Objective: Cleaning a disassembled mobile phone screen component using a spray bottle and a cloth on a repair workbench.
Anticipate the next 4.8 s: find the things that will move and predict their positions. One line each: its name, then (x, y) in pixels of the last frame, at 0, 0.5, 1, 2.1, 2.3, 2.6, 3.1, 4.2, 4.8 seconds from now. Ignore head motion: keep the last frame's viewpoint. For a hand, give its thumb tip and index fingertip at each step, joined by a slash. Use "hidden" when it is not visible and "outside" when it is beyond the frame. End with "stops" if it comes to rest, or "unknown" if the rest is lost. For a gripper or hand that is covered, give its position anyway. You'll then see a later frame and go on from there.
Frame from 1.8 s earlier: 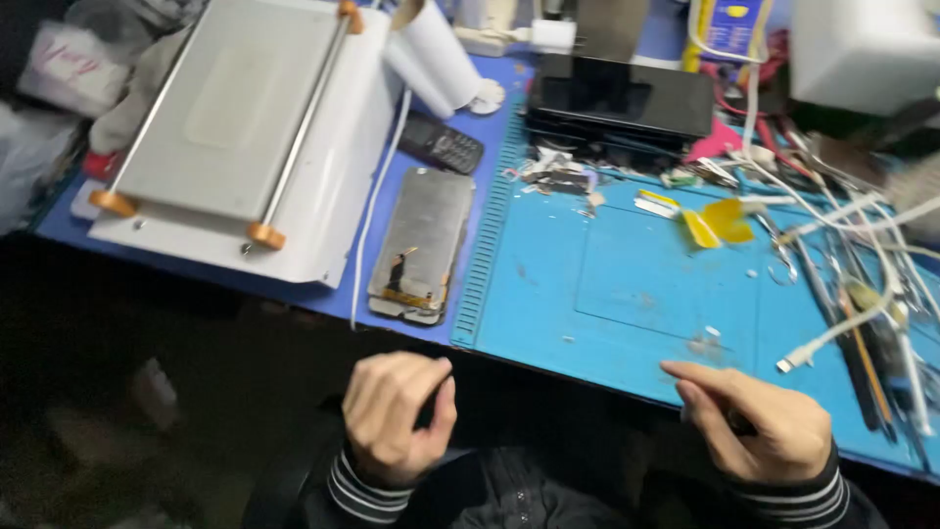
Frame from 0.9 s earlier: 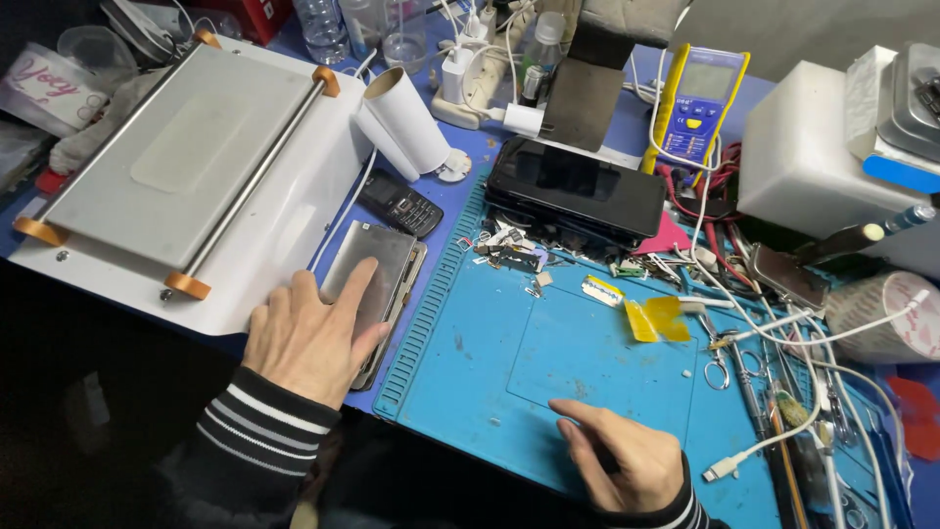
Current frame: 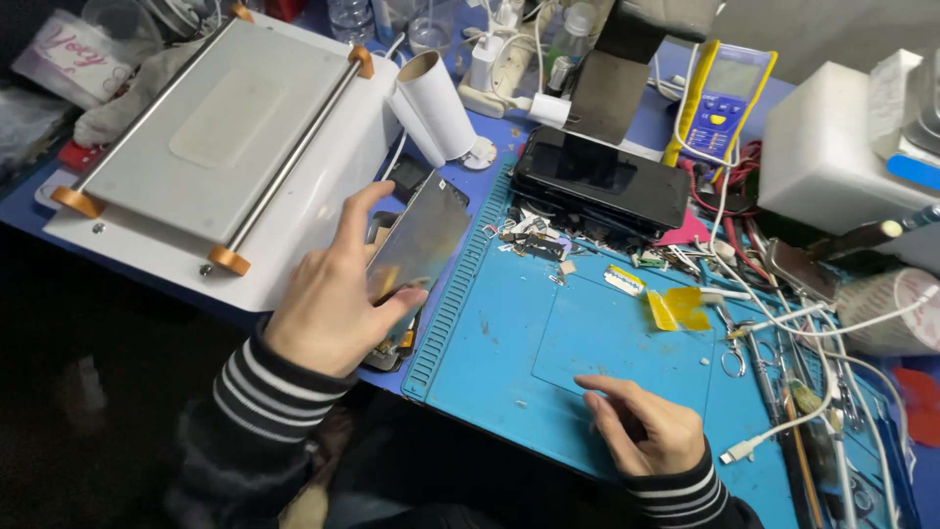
silver-backed phone screen panel: (417, 250) (574, 341) (609, 355) (600, 373) (583, 330) (571, 326) (580, 339) (591, 370) (603, 375)
left hand: (407, 294)/(385, 186) (593, 373)/(554, 319) (580, 397)/(579, 341) (555, 382)/(571, 351) (546, 347)/(549, 337) (544, 345)/(543, 329) (551, 359)/(552, 312) (585, 397)/(584, 325) (605, 429)/(597, 345)
right hand: (590, 406)/(584, 380) (613, 408)/(607, 377) (648, 400)/(651, 390) (694, 413)/(738, 392) (724, 397)/(719, 366) (660, 403)/(690, 360) (663, 387)/(693, 360) (735, 388)/(757, 381) (712, 394)/(726, 386)

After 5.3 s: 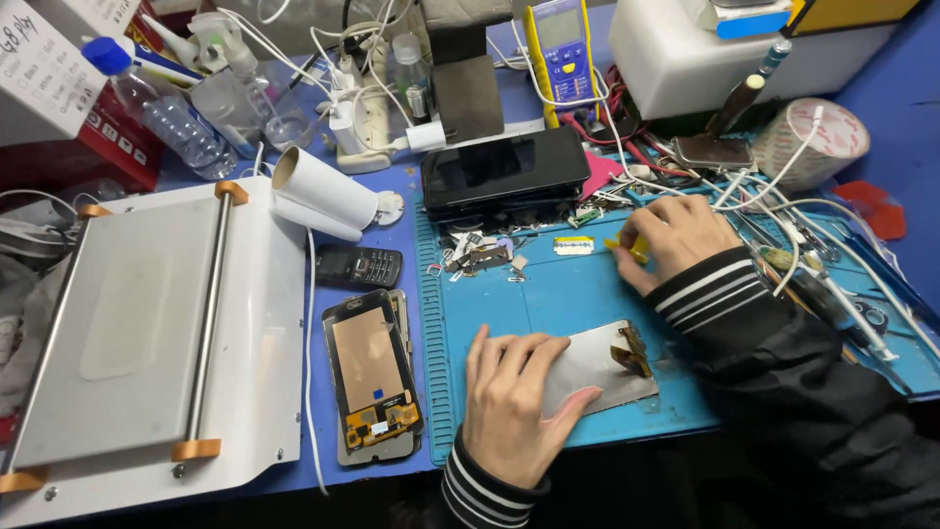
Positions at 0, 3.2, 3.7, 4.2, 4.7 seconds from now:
piece of yellow tape: (629, 248) (727, 195) stops
white charging cable: (793, 238) (793, 238) (796, 268) (882, 236) (862, 230)
left hand: (594, 391)/(565, 342) (581, 391)/(570, 358) stops
right hand: (620, 257)/(637, 239) (855, 275)/(868, 267) (775, 321)/(784, 283) outside/(935, 265) (857, 277)/(873, 246)

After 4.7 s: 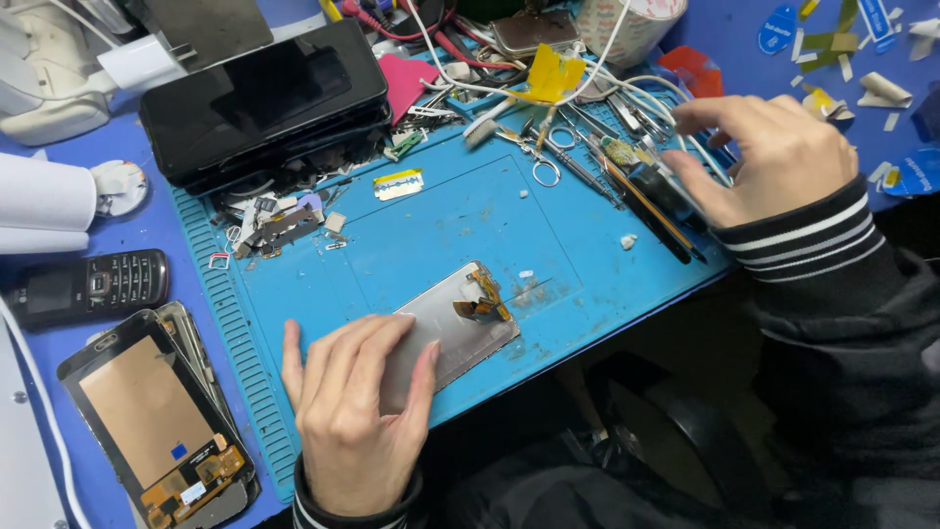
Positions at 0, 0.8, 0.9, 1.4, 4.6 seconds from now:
left hand: (434, 357)/(408, 325) (435, 356)/(415, 325) (436, 356)/(414, 325) (457, 359)/(419, 323) outside
right hand: (679, 149)/(690, 112) (648, 192)/(667, 158) (653, 192)/(670, 158) (662, 238)/(686, 188) (613, 215)/(631, 183)

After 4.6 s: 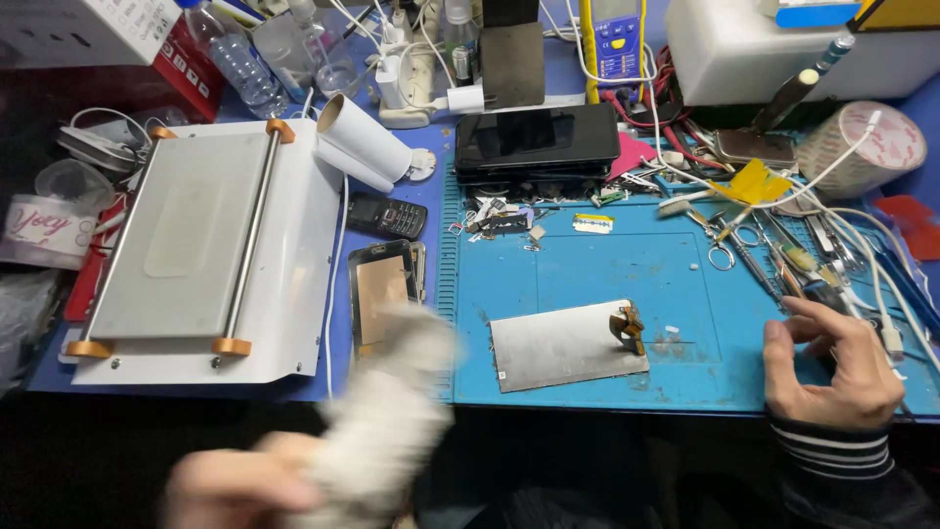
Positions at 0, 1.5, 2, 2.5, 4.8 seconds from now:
off-white cloth: (379, 419) outside outside outside hidden
right hand: (775, 325)/(803, 303) outside outside outside unknown

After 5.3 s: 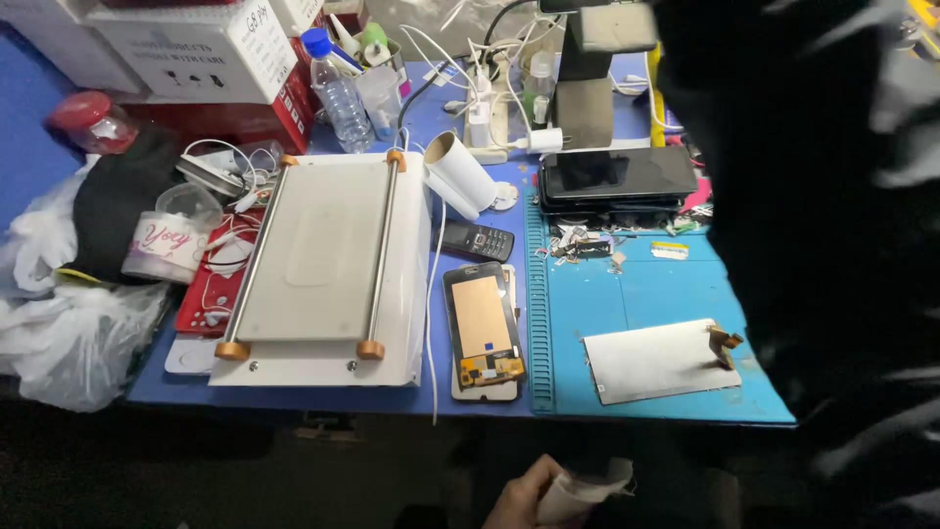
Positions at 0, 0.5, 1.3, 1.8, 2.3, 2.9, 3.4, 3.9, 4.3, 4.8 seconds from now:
off-white cloth: (583, 491) (624, 522) (626, 468) (583, 484) (566, 482) (589, 493) (562, 508) (570, 502) (638, 477) (732, 452)
clear spray bottle: hidden (916, 352) (875, 429) (685, 504) (684, 502) (346, 209) (273, 195) (286, 234) stops
left hand: (572, 515)/(567, 487) (603, 492)/(598, 504) (600, 423)/(617, 386) (557, 443)/(584, 401) (538, 445)/(570, 405) (558, 467)/(571, 461) (528, 476)/(547, 467) (545, 475)/(562, 463) (636, 456)/(647, 454) (732, 434)/(742, 422)
right hand: (856, 45)/(872, 24) outside (921, 455)/(870, 393) (701, 497)/(640, 494) (690, 483)/(614, 450) (355, 138)/(359, 115) (214, 188)/(233, 86) outside/(555, 428) (675, 480)/(661, 450) (723, 476)/(723, 440)

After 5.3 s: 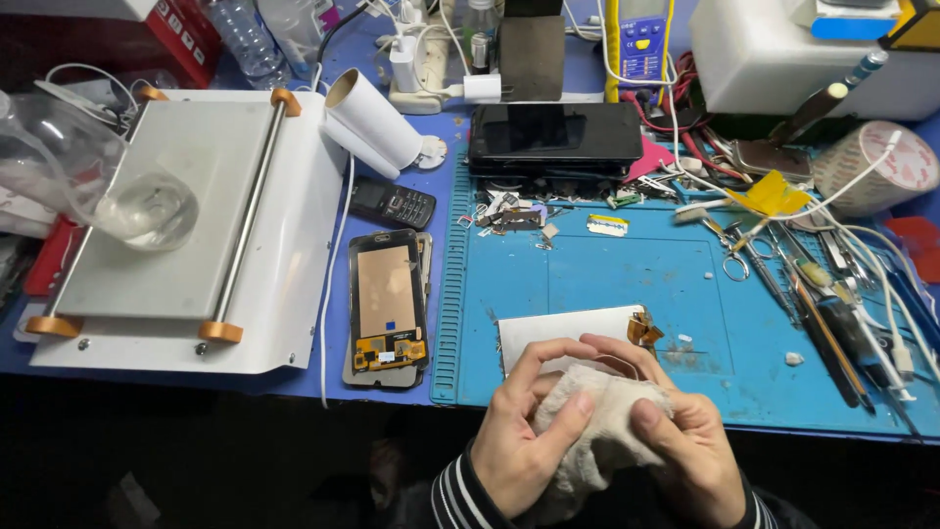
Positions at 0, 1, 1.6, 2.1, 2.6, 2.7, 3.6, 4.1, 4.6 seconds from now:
silver-backed phone screen panel: (573, 332) (573, 332) (573, 332) (570, 368) stops
off-white cloth: (599, 429) (649, 435) (760, 380) (699, 430) (645, 408) (662, 407) (656, 413) (657, 402) (665, 397)
left hand: (585, 406)/(592, 359) (632, 455)/(611, 453) (558, 395)/(540, 337) (576, 404)/(527, 316) (560, 396)/(531, 329) (561, 394)/(532, 326) (565, 399)/(537, 332) (567, 400)/(541, 339) (563, 400)/(537, 339)
right hand: (639, 415)/(592, 405) (666, 444)/(624, 404) (720, 375)/(742, 369) (714, 459)/(695, 424) (673, 417)/(652, 403) (698, 420)/(661, 399) (694, 415)/(664, 399) (692, 415)/(656, 396) (693, 415)/(652, 391)

